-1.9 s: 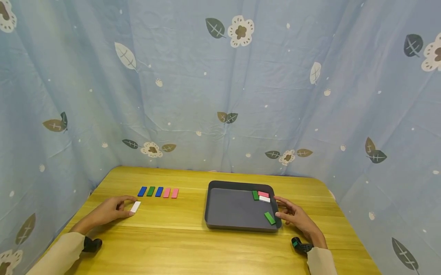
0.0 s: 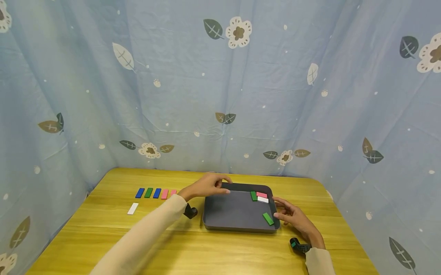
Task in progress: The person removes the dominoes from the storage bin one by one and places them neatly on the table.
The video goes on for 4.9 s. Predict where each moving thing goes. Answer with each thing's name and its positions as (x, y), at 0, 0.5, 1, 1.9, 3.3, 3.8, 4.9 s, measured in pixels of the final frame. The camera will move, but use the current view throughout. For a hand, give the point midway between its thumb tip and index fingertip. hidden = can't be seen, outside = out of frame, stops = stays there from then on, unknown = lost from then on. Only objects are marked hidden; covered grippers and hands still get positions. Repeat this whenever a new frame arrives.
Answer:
light green domino: (268, 218) (268, 218) (268, 218) (269, 218) (269, 222) (268, 223) (261, 205)
left hand: (229, 189) (251, 201) (264, 209) (262, 218) (263, 221) (266, 222) (258, 206)

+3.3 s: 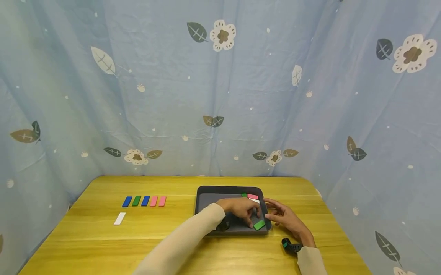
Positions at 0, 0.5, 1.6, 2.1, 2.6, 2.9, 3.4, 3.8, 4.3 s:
light green domino: (260, 225) (260, 225) (252, 208) (234, 198) (211, 197) (199, 196) (179, 202) (164, 206) (149, 214)
left hand: (254, 223) (257, 225) (249, 209) (231, 200) (208, 199) (196, 198) (176, 203) (160, 208) (146, 215)

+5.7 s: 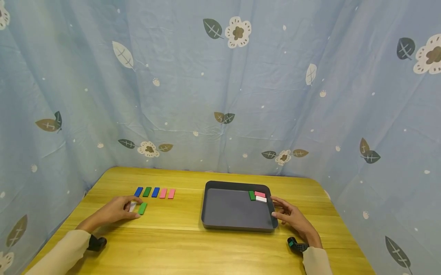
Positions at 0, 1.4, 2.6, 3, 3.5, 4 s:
left hand: (139, 209) (213, 184) (250, 190) (253, 194) (253, 198) (251, 198)

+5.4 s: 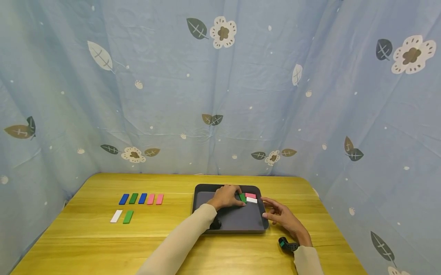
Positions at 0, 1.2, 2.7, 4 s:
dark green domino: (243, 198) (240, 195) (197, 192) (160, 208)
left hand: (241, 200) (238, 196) (195, 193) (156, 209)

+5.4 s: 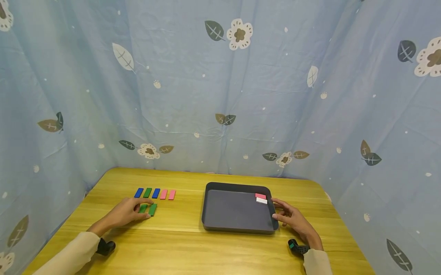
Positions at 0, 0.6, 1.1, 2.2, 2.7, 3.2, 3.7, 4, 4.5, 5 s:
left hand: (149, 211) (150, 210) (173, 194) (230, 188) (244, 192) (254, 196) (260, 201) (259, 203) (255, 209) (259, 209)

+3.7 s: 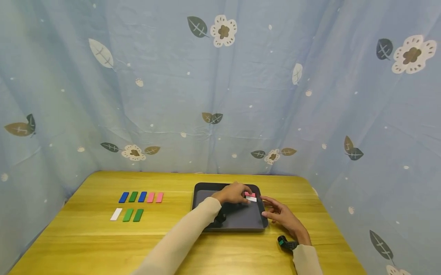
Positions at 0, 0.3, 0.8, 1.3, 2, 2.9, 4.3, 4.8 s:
white domino: (252, 199) (251, 199) (250, 206) (250, 206) (247, 204) (238, 195) (195, 192) (177, 200)
left hand: (249, 199) (248, 202) (245, 208) (248, 208) (245, 204) (237, 196) (193, 194) (176, 202)

